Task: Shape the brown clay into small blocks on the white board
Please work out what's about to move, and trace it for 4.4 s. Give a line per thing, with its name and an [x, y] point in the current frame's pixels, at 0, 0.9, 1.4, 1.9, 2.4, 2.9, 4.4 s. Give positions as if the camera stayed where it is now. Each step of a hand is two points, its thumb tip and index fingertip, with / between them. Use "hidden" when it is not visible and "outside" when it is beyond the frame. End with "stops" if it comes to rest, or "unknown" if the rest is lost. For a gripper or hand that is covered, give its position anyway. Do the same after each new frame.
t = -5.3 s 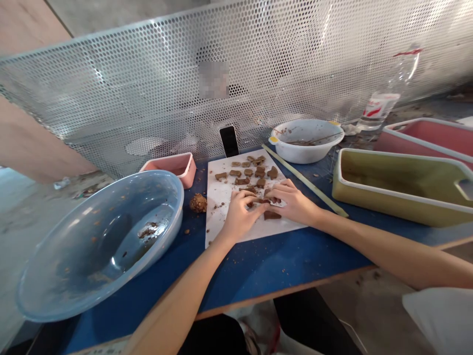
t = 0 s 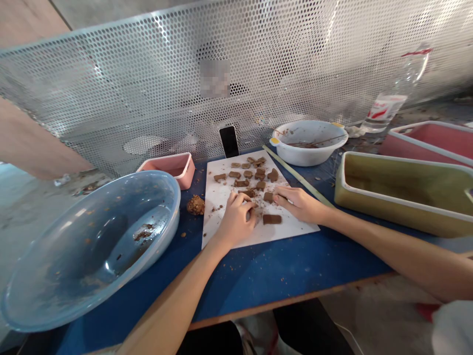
left hand: [251, 209]/[259, 209] [268, 206]/[267, 211] [267, 207]/[270, 209] [272, 211]/[270, 217] [271, 214]/[270, 216] [271, 214]/[271, 216] [269, 210]/[270, 216]
right hand: [273, 198]/[280, 206] [265, 211]/[265, 200] [267, 209]/[265, 205] [271, 213]/[264, 209] [269, 216]/[261, 206] [272, 214]/[266, 209] [270, 214]/[267, 209]

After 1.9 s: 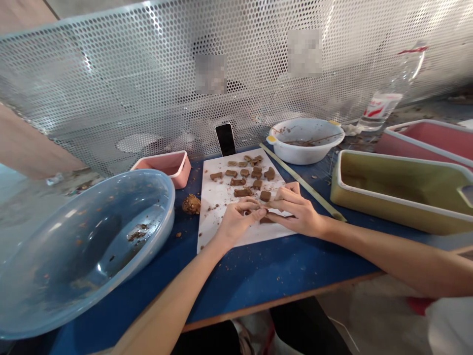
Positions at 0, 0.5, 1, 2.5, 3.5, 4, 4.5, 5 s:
left hand: [268, 211]/[266, 216] [267, 214]/[266, 216] [267, 213]/[267, 215] [265, 209]/[266, 216] [269, 211]/[267, 215] [247, 199]/[255, 197] [245, 200]/[250, 197] [244, 201]/[250, 197]
right hand: [268, 212]/[260, 208] [266, 216]/[257, 205] [268, 213]/[262, 209] [266, 213]/[263, 209] [268, 211]/[262, 207] [267, 205]/[275, 214] [266, 207]/[269, 213] [264, 211]/[261, 210]

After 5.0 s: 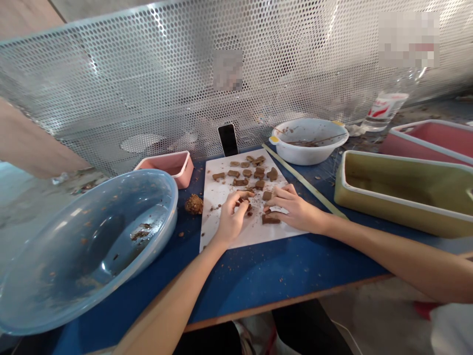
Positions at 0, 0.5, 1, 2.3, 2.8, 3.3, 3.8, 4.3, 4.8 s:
left hand: [247, 201]/[253, 197] [247, 202]/[254, 198] [247, 202]/[253, 199] [273, 211]/[272, 216] [271, 207]/[271, 213] [270, 206]/[266, 218] [253, 200]/[256, 213] stops
right hand: [267, 212]/[264, 210] [267, 212]/[265, 210] [267, 213]/[265, 210] [270, 214]/[269, 207] [272, 209]/[267, 205] [272, 213]/[267, 206] [272, 207]/[277, 212] [273, 213]/[272, 212] [280, 213]/[279, 216]

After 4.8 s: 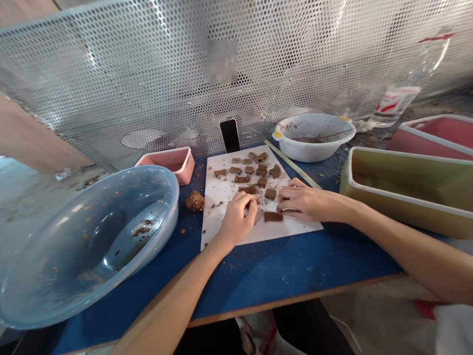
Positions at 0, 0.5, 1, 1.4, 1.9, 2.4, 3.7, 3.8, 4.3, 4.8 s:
small brown clay piece: [250, 205] [251, 205] [251, 206] [251, 206] [262, 209] [256, 202] stops
left hand: [254, 200]/[256, 209] [255, 202]/[257, 210] [255, 202]/[257, 210] [255, 202]/[258, 210] [267, 222]/[282, 219] [256, 209]/[266, 208] [253, 206]/[263, 206] stops
right hand: [282, 211]/[281, 214] [285, 207]/[284, 213] [285, 208]/[284, 215] [284, 214]/[282, 216] [285, 211]/[287, 211] [276, 212]/[283, 210] [275, 207]/[279, 209] [275, 206]/[275, 205] stops

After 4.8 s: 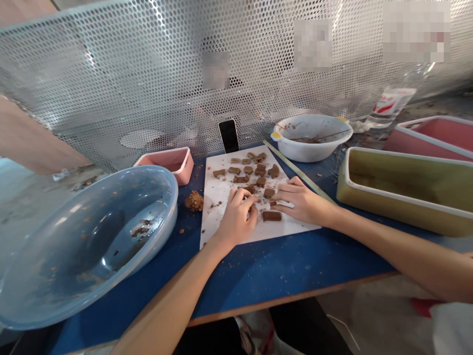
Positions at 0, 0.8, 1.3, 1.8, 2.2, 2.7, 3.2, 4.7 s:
small brown clay piece: [253, 202] [249, 204] [250, 204] [259, 208] [255, 203] [251, 204] [263, 204] [257, 204]
left hand: [250, 205]/[260, 203] [248, 205]/[252, 202] [254, 201]/[257, 199] [273, 208]/[272, 208] [264, 201]/[265, 201] [256, 205]/[257, 201] [269, 205]/[270, 201] unknown

